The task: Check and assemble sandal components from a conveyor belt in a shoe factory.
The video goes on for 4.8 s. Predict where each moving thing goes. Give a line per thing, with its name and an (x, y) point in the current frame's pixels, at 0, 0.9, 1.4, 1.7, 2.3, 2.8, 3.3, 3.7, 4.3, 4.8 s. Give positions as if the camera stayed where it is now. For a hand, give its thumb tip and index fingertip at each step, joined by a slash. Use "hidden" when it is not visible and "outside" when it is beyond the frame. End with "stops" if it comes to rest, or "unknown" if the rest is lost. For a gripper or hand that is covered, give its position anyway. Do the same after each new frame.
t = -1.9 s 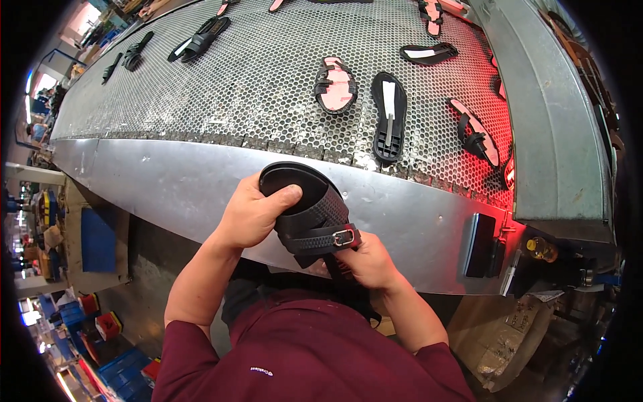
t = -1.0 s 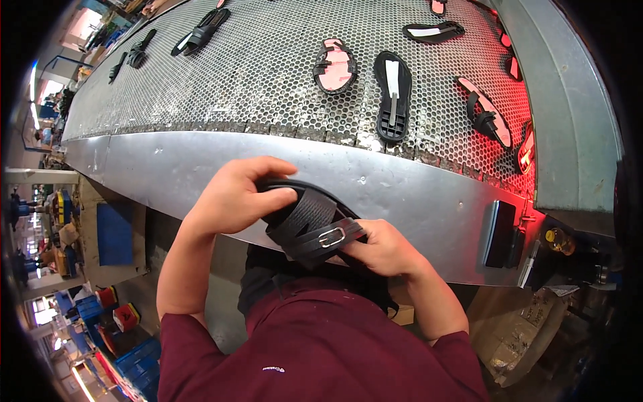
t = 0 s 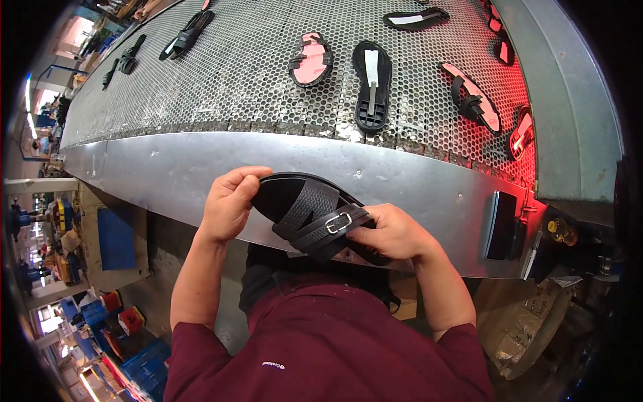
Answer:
black buckled slide sandal: (320, 216) (357, 207) (368, 211) (377, 214) (387, 217) (395, 220) (410, 236) (417, 230) (447, 216) (447, 214)
left hand: (254, 177)/(267, 176) (314, 222)/(319, 183) (363, 232)/(386, 199) (369, 234)/(392, 202) (378, 234)/(401, 204) (385, 238)/(409, 209) (406, 229)/(411, 199) (414, 205)/(409, 202) (405, 222)/(409, 206) (417, 240)/(418, 229)
right hand: (350, 233)/(340, 227) (387, 223)/(389, 226) (388, 233)/(398, 196) (390, 238)/(395, 203) (396, 238)/(403, 205) (409, 229)/(410, 208) (431, 223)/(425, 204) (439, 202)/(436, 184) (434, 214)/(425, 208) (440, 209)/(431, 205)

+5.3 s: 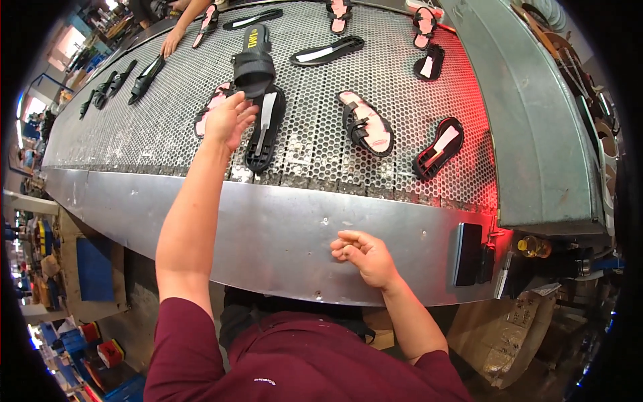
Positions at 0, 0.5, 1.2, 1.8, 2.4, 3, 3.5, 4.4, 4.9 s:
black buckled slide sandal: (254, 62) (261, 34) stops
black sandal upper with pink underside: (211, 107) (218, 108) (248, 226) (385, 240) (376, 238) (391, 242) (379, 253) (387, 254) (397, 255)
black sole with white strip: (265, 128) (270, 125) (317, 221) (328, 237) (336, 235) (342, 236) (369, 249) (383, 252) (393, 253)
left hand: (244, 98)/(249, 97) (212, 132)/(209, 118) (182, 204)/(189, 191) (302, 207)/(280, 180) (312, 194)/(309, 188) (330, 211)/(335, 169) (360, 240)/(357, 178) (377, 233)/(372, 186) (383, 229)/(383, 192)
right hand: (344, 249)/(339, 234) (256, 170)/(281, 126) (343, 268)/(350, 233) (390, 272)/(379, 263) (386, 263)/(375, 256) (395, 269)/(385, 263) (387, 274)/(375, 269) (392, 276)/(384, 274) (400, 275)/(391, 274)

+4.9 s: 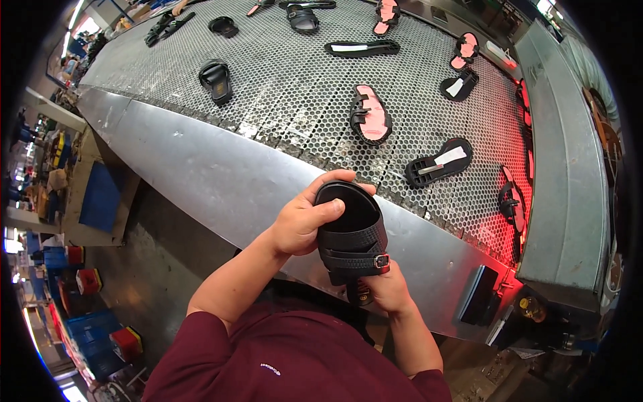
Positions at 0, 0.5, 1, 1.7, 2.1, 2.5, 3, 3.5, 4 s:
black sandal upper with pink underside: (353, 241) (357, 244) (363, 240) (369, 251) (375, 249) (391, 250) (391, 261) (396, 271) (396, 277)
black sole with white strip: (351, 239) (356, 243) (363, 240) (369, 251) (375, 249) (391, 250) (391, 261) (396, 271) (396, 277)
black buckled slide sandal: (216, 81) (216, 81) (216, 81) (210, 79) (212, 171) (221, 207) stops
left hand: (339, 204)/(352, 170) (349, 207)/(356, 179) (351, 195)/(356, 176) (229, 93)/(211, 91) (196, 216)/(186, 201) (212, 256)/(190, 240) (365, 227)/(359, 208) (376, 244)/(376, 235) (379, 258)/(377, 248)
right hand: (355, 268)/(347, 264) (362, 266)/(352, 265) (372, 265)/(363, 264) (380, 273)/(374, 275) (387, 269)/(380, 269) (399, 268)/(391, 267) (404, 277)/(397, 278) (410, 289)/(406, 291) (411, 296)/(402, 290)

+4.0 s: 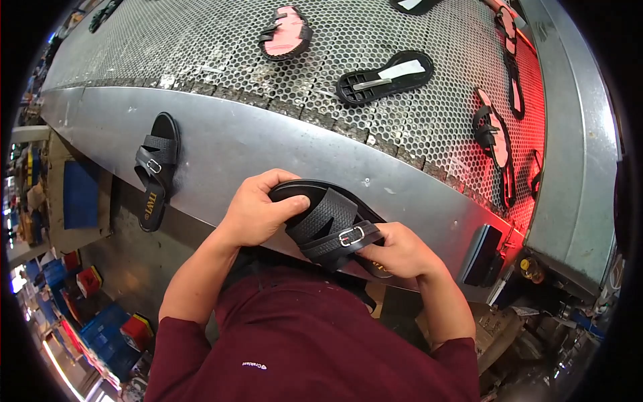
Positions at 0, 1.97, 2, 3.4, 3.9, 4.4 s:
black sandal upper with pink underside: (334, 225) (387, 219) (387, 220) (409, 228) (421, 242) (427, 228)
black sole with white strip: (334, 225) (387, 219) (387, 220) (409, 228) (421, 242) (427, 228)
left hand: (305, 202)/(304, 188) (384, 241)/(410, 213) (384, 241)/(410, 213) (400, 246)/(425, 220) (426, 238)/(429, 212) (440, 203)/(431, 191)
right hand: (358, 249)/(347, 240) (396, 248)/(414, 212) (397, 248)/(415, 212) (419, 243)/(428, 219) (457, 229)/(455, 210) (428, 230)/(417, 220)

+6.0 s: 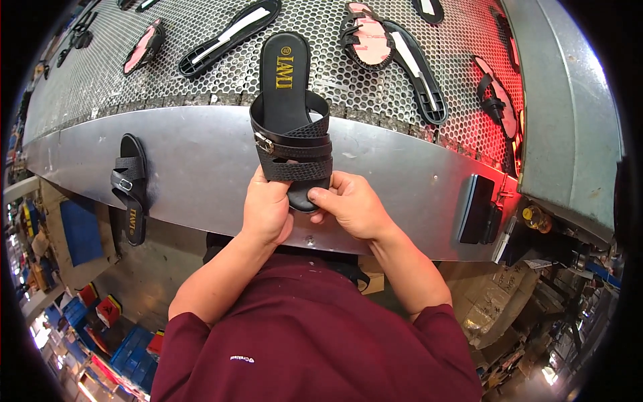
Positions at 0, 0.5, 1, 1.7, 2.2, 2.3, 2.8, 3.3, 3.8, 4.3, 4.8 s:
black sandal upper with pink underside: (291, 123) (296, 84) outside stops
black sole with white strip: (291, 123) (296, 84) outside stops
black sandal upper with pink underside: (144, 47) (144, 47) (151, 34) (300, 153) (395, 179) (397, 180) (403, 185) (429, 181) (391, 188) (404, 200) (417, 205)
black sole with white strip: (230, 37) (230, 37) (230, 37) (230, 37) (233, 38) (237, 54) (310, 169) (318, 174) (333, 161) (377, 187) (384, 191)
left hand: (294, 163)/(297, 155) (291, 105)/(304, 91) (180, 53)/(163, 26) (236, 126)/(250, 106) (222, 79)/(202, 63) (231, 96)/(208, 83) (330, 219)/(316, 189) (282, 133)/(265, 121) (313, 116)/(333, 101) (379, 164)/(361, 108) (394, 165)/(382, 118)
right hand: (309, 189)/(308, 195) (333, 198)/(324, 192) (337, 211)/(329, 197) (332, 169)/(329, 126) (405, 213)/(404, 187) (417, 209)/(419, 181) (429, 211)/(428, 182) (445, 204)/(443, 188) (394, 215)/(386, 214) (394, 227)/(387, 217) (401, 228)/(391, 219)

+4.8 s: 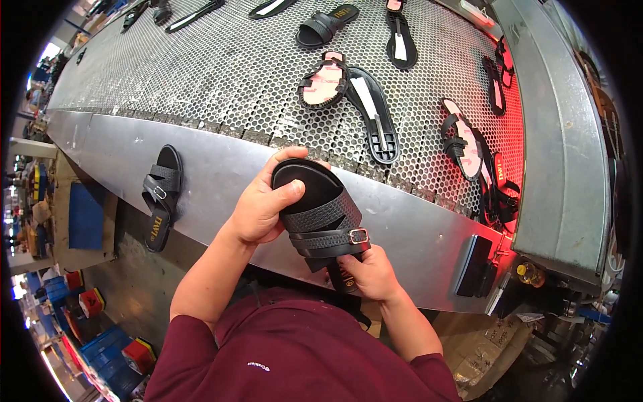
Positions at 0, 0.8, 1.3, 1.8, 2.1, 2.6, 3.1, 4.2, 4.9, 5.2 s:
black sandal upper with pink underside: (321, 223) (333, 227) (335, 233) (349, 233) (356, 235) (349, 263) (364, 247) (387, 255) (396, 259) (403, 259)
black sole with white strip: (318, 219) (330, 224) (334, 232) (348, 233) (355, 234) (348, 263) (362, 246) (386, 255) (395, 258) (401, 259)
left hand: (300, 185)/(305, 149) (314, 186)/(315, 156) (324, 201)/(325, 178) (311, 207)/(321, 193) (318, 217)/(320, 213) (330, 232)/(332, 224) (319, 215)/(315, 206) (397, 287)/(425, 254) (404, 283)/(430, 252) (410, 283)/(435, 252)
right hand: (336, 258)/(328, 249) (346, 259)/(339, 251) (349, 257)/(342, 252) (365, 261)/(356, 257) (373, 264)/(363, 259) (373, 279)/(367, 272) (401, 266)/(401, 255) (406, 282)/(418, 246) (411, 286)/(424, 248) (417, 286)/(429, 248)

